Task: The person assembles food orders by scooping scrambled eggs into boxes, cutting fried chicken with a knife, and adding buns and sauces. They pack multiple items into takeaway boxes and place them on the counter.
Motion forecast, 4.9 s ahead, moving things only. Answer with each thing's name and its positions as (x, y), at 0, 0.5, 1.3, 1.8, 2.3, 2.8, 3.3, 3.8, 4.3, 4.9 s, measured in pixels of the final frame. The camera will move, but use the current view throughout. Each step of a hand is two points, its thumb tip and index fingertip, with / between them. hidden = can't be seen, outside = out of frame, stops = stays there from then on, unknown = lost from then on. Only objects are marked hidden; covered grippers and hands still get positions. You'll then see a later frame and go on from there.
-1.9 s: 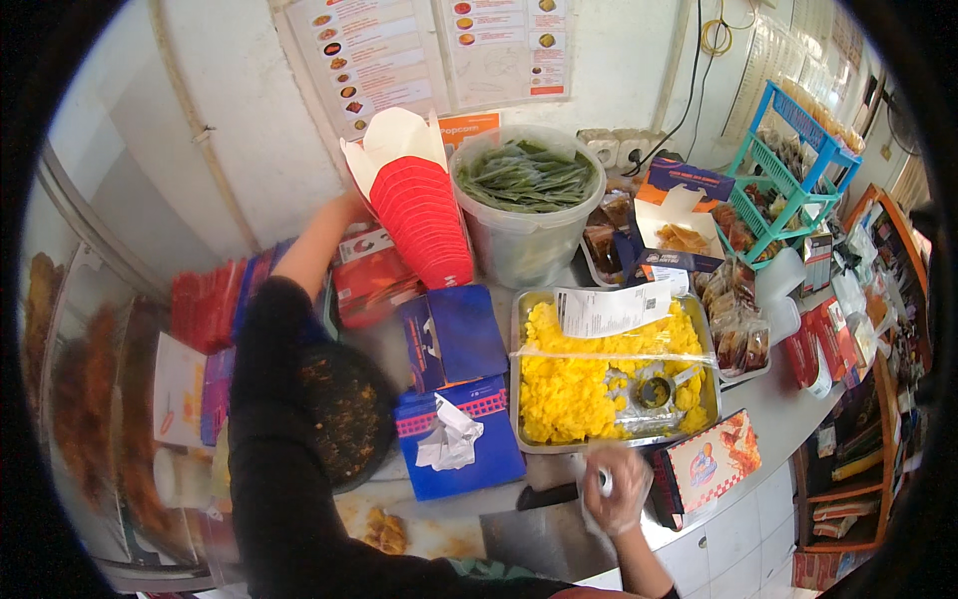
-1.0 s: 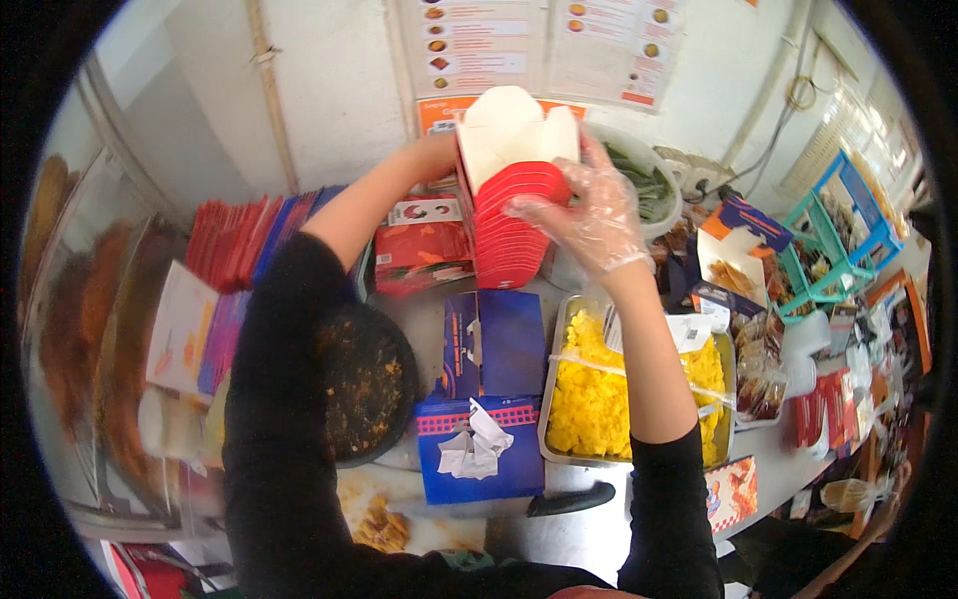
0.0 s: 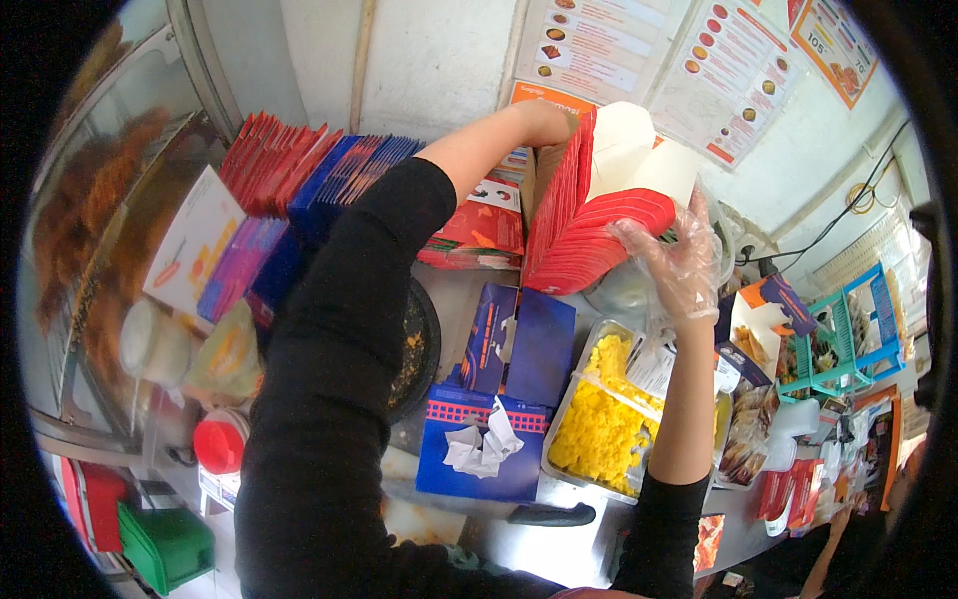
brown kraft takeaway box: (551, 153) (548, 137) (542, 130) (492, 104) (244, 462) (223, 472) (294, 477) (309, 499) (559, 550) (512, 594)
chopped fried chicken pieces: (373, 514) (373, 514) (373, 514) (373, 514) (336, 518) (346, 501) (363, 480) (300, 502) (559, 542) (501, 592)
left hand: (559, 138)/(566, 140) (545, 139)/(555, 135) (540, 129)/(547, 130) (448, 86)/(448, 69) (211, 498)/(209, 498) (204, 511)/(201, 511) (265, 521)/(274, 519) (282, 538)/(284, 535) (223, 387)/(168, 349) (203, 387)/(148, 360)
right hand: (616, 227)/(639, 193) (616, 220)/(636, 191) (610, 221)/(633, 186) (616, 237)/(690, 196) (338, 544)/(351, 489) (329, 528)/(335, 497) (325, 474)/(342, 463) (322, 498)/(344, 480) (558, 573)/(580, 570) (243, 458)/(233, 436)

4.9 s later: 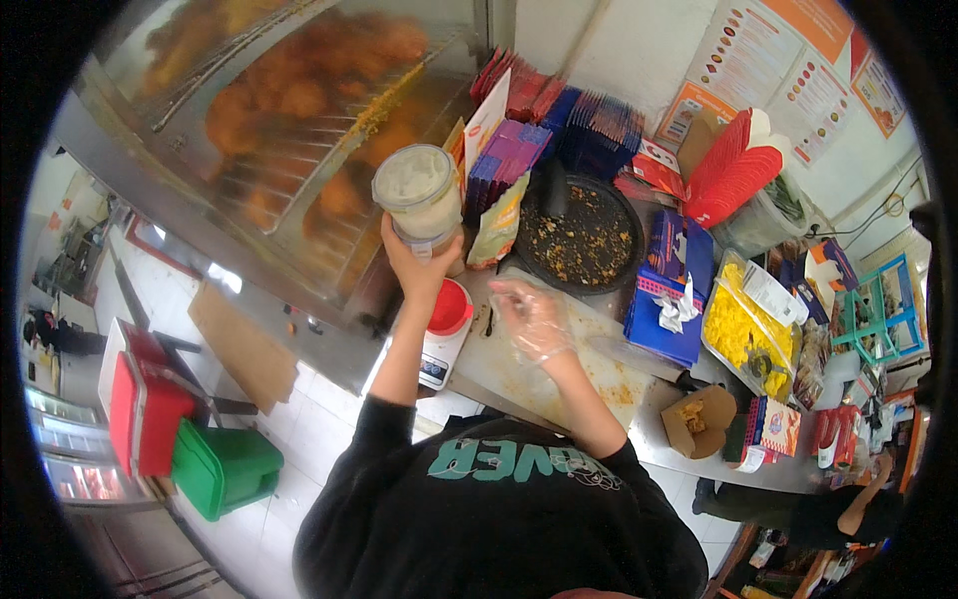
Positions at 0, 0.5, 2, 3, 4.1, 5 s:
stacked clear tubs of pale powder: (419, 198) (353, 253) (428, 215) (445, 220) stops
clear tub of orange seasoning: (449, 258) (435, 246) (551, 362) (559, 350) (559, 352) (740, 428)
round clear plastic lid: hidden hidden (552, 354) (560, 346) (560, 347) (628, 320)
left hand: (457, 239)/(388, 209) (408, 303)/(339, 275) (462, 265)/(410, 217) (553, 356)/(543, 322) (544, 393)/(546, 313) (651, 446)/(671, 364)
right hand: (503, 298)/(497, 277) (443, 267)/(434, 217) (421, 242)/(425, 188) (570, 304)/(578, 314) (595, 338)/(595, 351) (748, 435)/(763, 423)

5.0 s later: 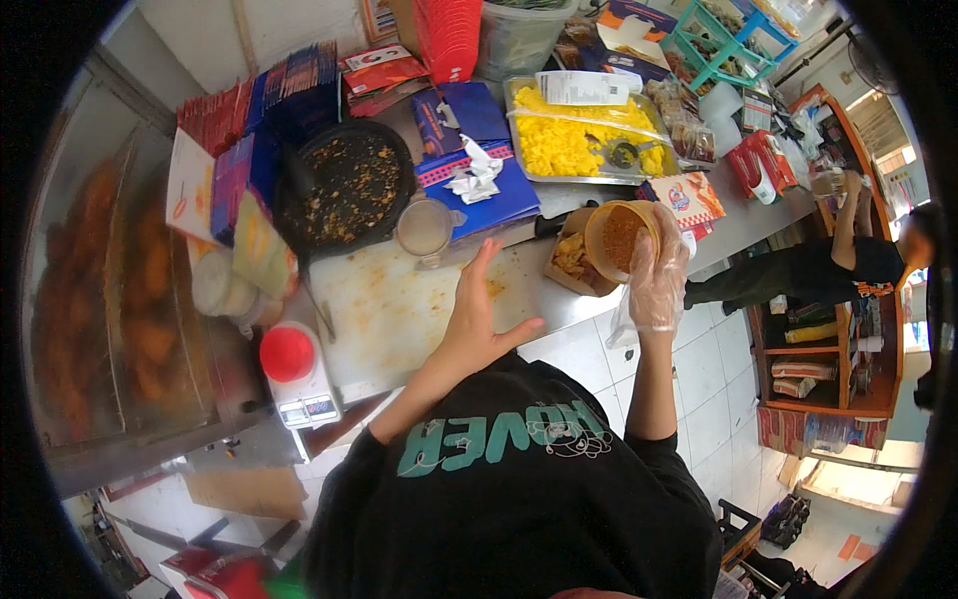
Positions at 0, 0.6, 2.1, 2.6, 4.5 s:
clear tub of orange seasoning: (620, 241) (641, 234) (447, 292) (443, 292) (431, 301)
round clear plastic lid: (425, 228) (425, 228) (401, 265) (442, 283) (444, 293)
left hand: (537, 324)/(482, 238) (485, 304)/(438, 257) (415, 286)/(413, 276) (473, 328)/(464, 305) (362, 362)/(342, 349)
right hand: (640, 239)/(652, 213) (650, 232)/(671, 209) (488, 265)/(490, 262) (490, 254)/(474, 258) (425, 338)/(429, 268)

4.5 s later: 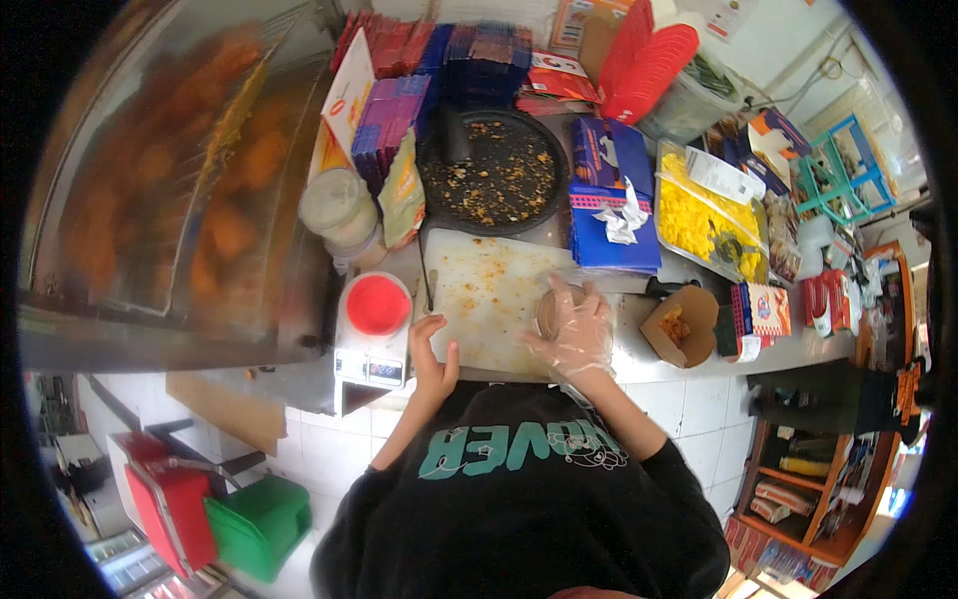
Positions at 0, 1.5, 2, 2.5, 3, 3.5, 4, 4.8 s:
brown kraft takeaway box: (680, 326) (684, 319) (694, 312) (693, 314) (696, 321) (697, 323) (698, 325) (801, 290)
chopped fried chicken pieces: (675, 325) (678, 323) (691, 301) hidden hidden hidden hidden hidden
left hand: (453, 340)/(441, 320) (659, 320)/(659, 292) (672, 351)/(672, 321) (671, 317)/(681, 305) (672, 313)/(672, 308) (672, 315)/(671, 310) (671, 321)/(672, 316) (690, 301)/(686, 292)
right hand: (526, 342)/(556, 280) (693, 346)/(694, 339) (685, 345)/(691, 321) (676, 317)/(674, 309) (669, 321)/(673, 315) (681, 314)/(675, 314) (681, 308)/(675, 311) (769, 320)/(790, 270)

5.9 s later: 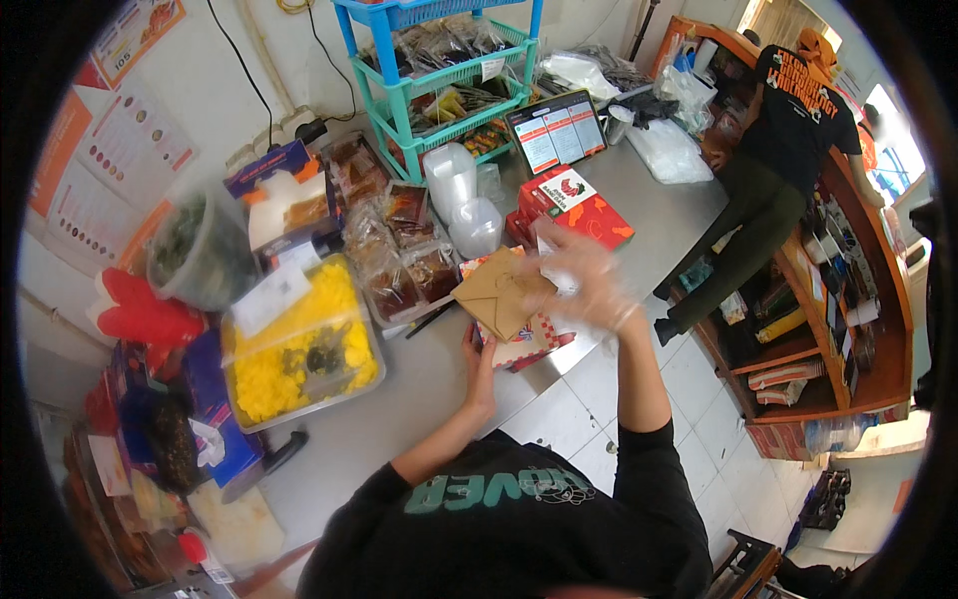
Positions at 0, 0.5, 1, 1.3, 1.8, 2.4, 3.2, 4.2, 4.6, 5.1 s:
brown kraft takeaway box: (501, 294) (530, 262) (623, 225) (613, 219) stops
red checkered chicken box: (521, 329) (538, 310) (614, 249) (601, 249) stops
red box with white rooster label: (573, 211) (580, 223) (648, 192) (651, 186) (576, 185) stops
long white order receipt: (271, 299) (271, 299) (271, 299) (271, 299) (275, 299) (358, 464) (282, 465) stops
blue Mang Katsu box: (205, 374) (205, 374) (205, 374) (205, 374) (205, 374) (205, 374) (205, 374) (152, 372) (249, 470) (337, 512)
left hand: (483, 334)/(471, 325) (513, 300)/(490, 292) (629, 256)/(578, 259) (585, 284)/(573, 266) (262, 307)/(258, 296) (377, 448)/(359, 429) (246, 447)/(227, 445) (154, 405)/(151, 403) (234, 511)/(230, 508) (299, 468)/(287, 431)
right hand: (535, 300)/(529, 256) (592, 207)/(588, 215) (659, 183)/(660, 182) (675, 166)/(682, 157) (588, 211)/(584, 175) (396, 350)/(396, 334) (430, 335)/(441, 326) (256, 427)/(252, 423) (270, 442)/(252, 413) (423, 487)/(400, 447)

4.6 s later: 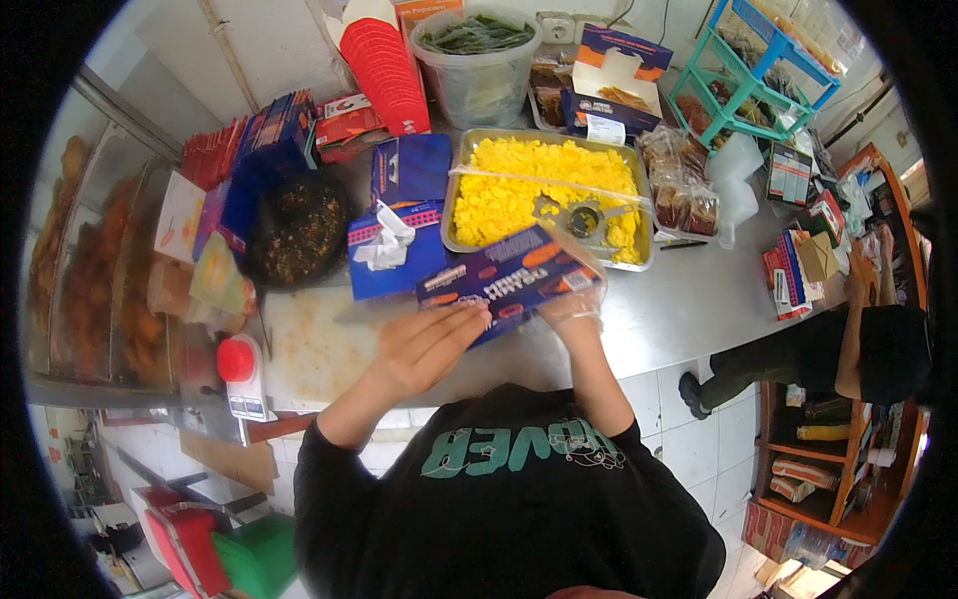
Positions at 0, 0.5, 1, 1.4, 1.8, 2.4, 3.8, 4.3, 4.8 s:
blue Mang Katsu box: (509, 282) (619, 365) (678, 318) (682, 284) (682, 284) (682, 284) (682, 284) (682, 284) hidden
blue Mang Katsu box: (410, 169) (410, 169) (410, 169) (404, 169) (395, 163) (553, 331) (566, 309) (512, 356) hidden
crumpled white paper: (385, 241) (385, 241) (385, 241) (385, 241) (385, 241) (385, 241) (366, 249) (326, 470) outside
left hand: (467, 323)/(481, 313) (574, 305)/(542, 266) (537, 302)/(525, 259) (393, 193)/(363, 194) (364, 155)/(350, 156) (540, 382)/(552, 376) (399, 253)/(340, 237) (328, 476)/(315, 474) outside
right hand: (529, 266)/(540, 224) (694, 369)/(703, 323) (712, 327)/(719, 315) (739, 339)/(747, 328) (731, 322)/(740, 308) (561, 313)/(590, 267) (624, 300)/(632, 279) (415, 352)/(420, 329) (188, 455)/(183, 445)

